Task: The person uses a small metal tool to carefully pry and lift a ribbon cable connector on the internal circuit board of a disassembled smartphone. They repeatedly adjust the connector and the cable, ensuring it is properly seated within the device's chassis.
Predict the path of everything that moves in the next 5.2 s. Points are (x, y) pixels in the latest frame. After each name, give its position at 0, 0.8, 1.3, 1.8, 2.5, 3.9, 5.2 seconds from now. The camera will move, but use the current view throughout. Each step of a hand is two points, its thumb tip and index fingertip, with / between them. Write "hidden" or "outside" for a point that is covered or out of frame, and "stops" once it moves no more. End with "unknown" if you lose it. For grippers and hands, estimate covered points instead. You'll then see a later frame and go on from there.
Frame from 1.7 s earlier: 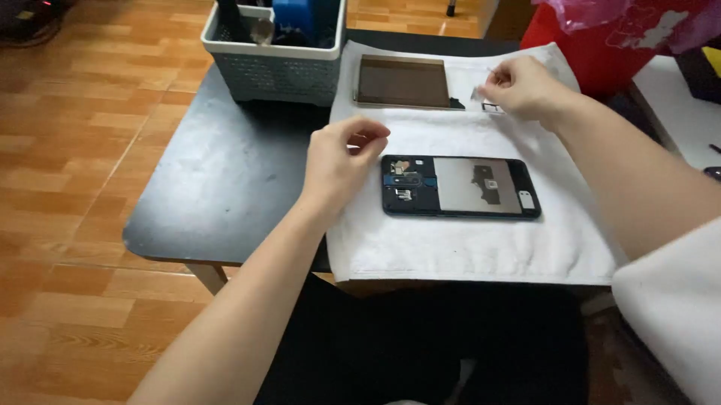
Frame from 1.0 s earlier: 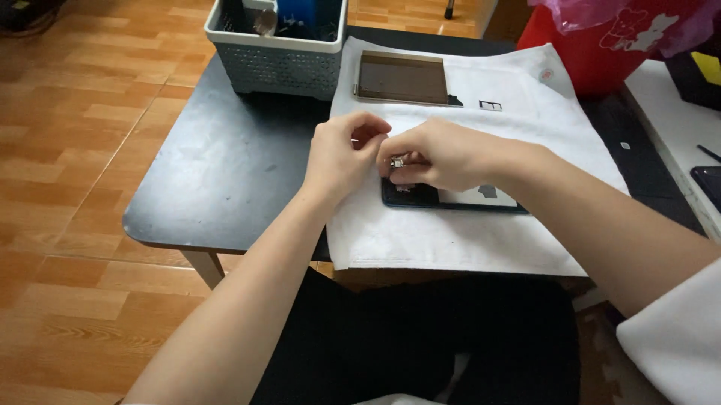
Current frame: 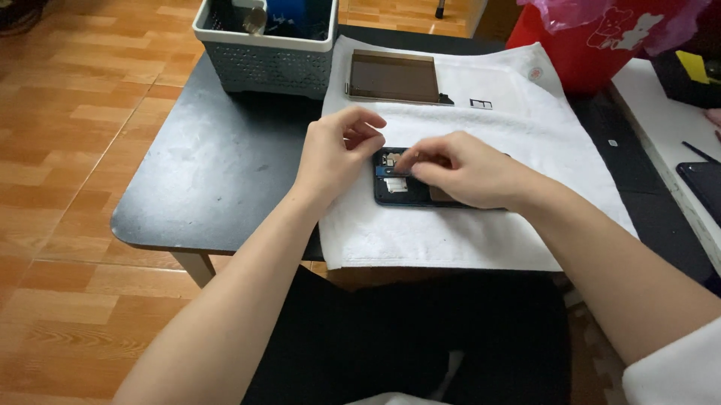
small thin metal tool: hidden (412, 175) (411, 173) (416, 158) (423, 137) (433, 136) (441, 164)
left hand: (380, 142)/(386, 125) (382, 144)/(386, 130) (383, 142)/(386, 129) (387, 143)/(393, 127) (399, 146)/(402, 130) (409, 153)/(411, 141) (414, 180)/(414, 169)
right hand: (412, 169)/(396, 172) (406, 187)/(401, 176) (403, 187)/(402, 181) (427, 157)/(396, 147) (412, 138)/(414, 132) (425, 118)/(419, 137) (437, 143)/(424, 164)

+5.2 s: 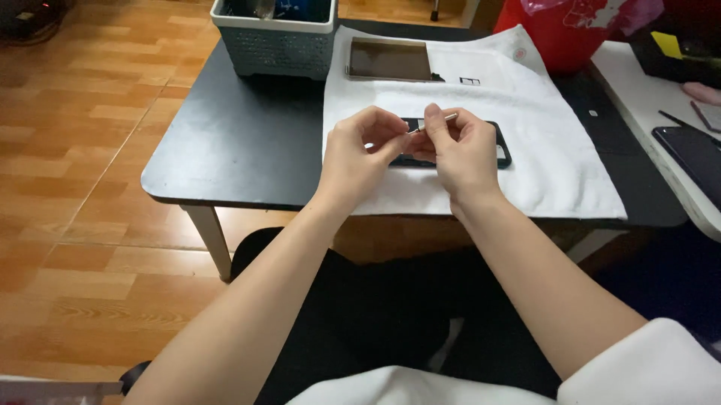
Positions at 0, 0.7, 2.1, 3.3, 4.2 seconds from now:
small thin metal tool: (433, 124) (434, 139) (432, 136) (423, 140) (425, 146)
left hand: (409, 137)/(408, 127) (413, 162)/(414, 148) (415, 157)/(403, 138) (402, 162)/(398, 142) (401, 165)/(399, 142)
right hand: (428, 104)/(418, 126) (419, 122)/(419, 144) (423, 111)/(420, 138) (413, 117)/(413, 146) (422, 121)/(420, 148)

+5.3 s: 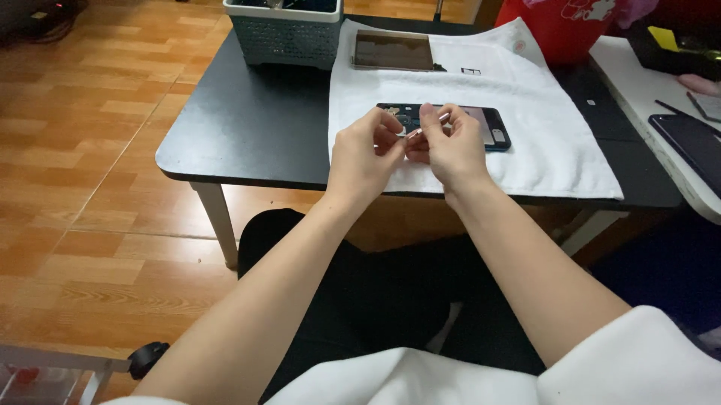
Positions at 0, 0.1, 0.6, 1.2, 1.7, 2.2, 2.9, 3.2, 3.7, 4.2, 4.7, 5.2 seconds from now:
small thin metal tool: (428, 125) (429, 124) (434, 107) (411, 109) (410, 112) (413, 107) (410, 103) (404, 104) (407, 104) (411, 104) hidden hidden
left hand: (406, 143)/(401, 130) (407, 145)/(401, 132) (377, 121)/(384, 107) (386, 129)/(385, 107) (392, 131)/(386, 109) (394, 134)/(397, 120) (411, 130)/(408, 123) (419, 135)/(407, 122) (407, 131)/(403, 123) stops
right hand: (424, 102)/(423, 126) (426, 100)/(422, 126) (413, 90)/(430, 115) (394, 107)/(410, 123) (397, 112)/(410, 122) (391, 105)/(416, 127) (406, 113)/(405, 113) (402, 115)/(406, 118) (400, 110)/(413, 128) (414, 114)/(403, 110) (398, 111)/(424, 130) (397, 113)/(408, 127)

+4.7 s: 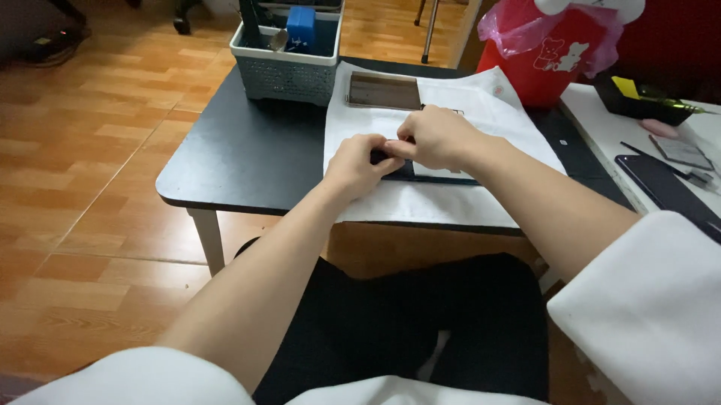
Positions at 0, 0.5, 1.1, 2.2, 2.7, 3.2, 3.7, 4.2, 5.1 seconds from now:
small thin metal tool: hidden hidden hidden (404, 139) (404, 140) (404, 140) (401, 142) (399, 144) (419, 131)
left hand: (401, 163)/(395, 155) (400, 164)/(395, 157) (403, 165)/(399, 154) (399, 162)/(399, 156) (382, 156)/(396, 146) (380, 159)/(395, 141) (387, 162)/(396, 145) (388, 161)/(393, 152) (353, 95)/(360, 89)
right hand: (391, 145)/(414, 162) (389, 146)/(399, 159) (400, 146)/(398, 149) (403, 149)/(402, 147) (395, 146)/(394, 152) (392, 147)/(403, 164) (393, 142)/(407, 155) (391, 159)/(387, 158) (396, 131)/(430, 152)

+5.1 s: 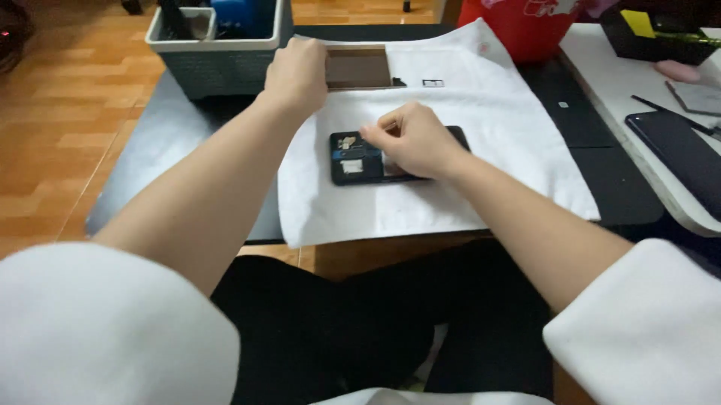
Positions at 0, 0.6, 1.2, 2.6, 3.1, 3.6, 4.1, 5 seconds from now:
small thin metal tool: (386, 127) (394, 124) (393, 124) (388, 138) (386, 143) (382, 141) (377, 143) (379, 131)
left hand: (312, 82)/(321, 74) (322, 75)/(330, 74) (324, 64)/(336, 54) (360, 155)/(350, 129) (359, 158)/(348, 131) (358, 157)/(348, 132) (356, 154)/(346, 129) (358, 155)/(352, 136)
right hand: (360, 129)/(401, 152) (370, 120)/(398, 147) (370, 119)/(395, 149) (369, 127)/(377, 157) (358, 137)/(375, 161) (354, 137)/(369, 160) (354, 139)/(363, 159) (354, 126)/(364, 144)

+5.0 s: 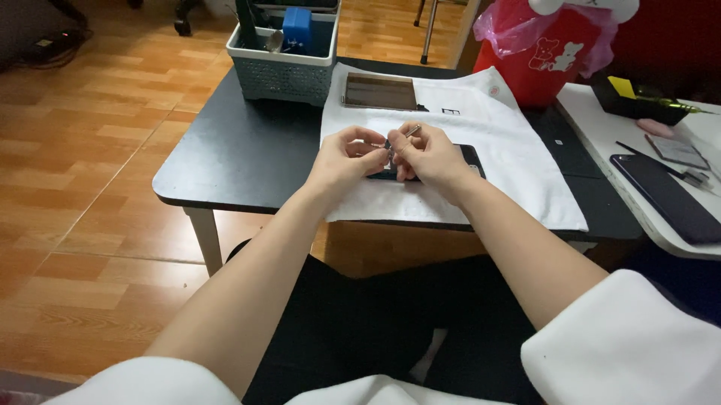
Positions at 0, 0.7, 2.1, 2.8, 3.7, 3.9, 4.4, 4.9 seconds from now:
small thin metal tool: (407, 137) (407, 128) (384, 146) (385, 143) (383, 146) (381, 145) (378, 148) (390, 145)
left hand: (388, 154)/(383, 139) (390, 156)/(383, 140) (371, 157)/(369, 149) (371, 159)/(370, 149) (379, 175)/(379, 138) (379, 173)/(379, 140) (380, 171)/(381, 136) (388, 170)/(389, 135)
right hand: (387, 130)/(392, 147) (389, 126)/(395, 138) (373, 157)/(378, 159) (371, 156)/(378, 159) (368, 158)/(383, 160) (365, 157)/(382, 161) (377, 154)/(374, 144) (380, 151)/(386, 151)

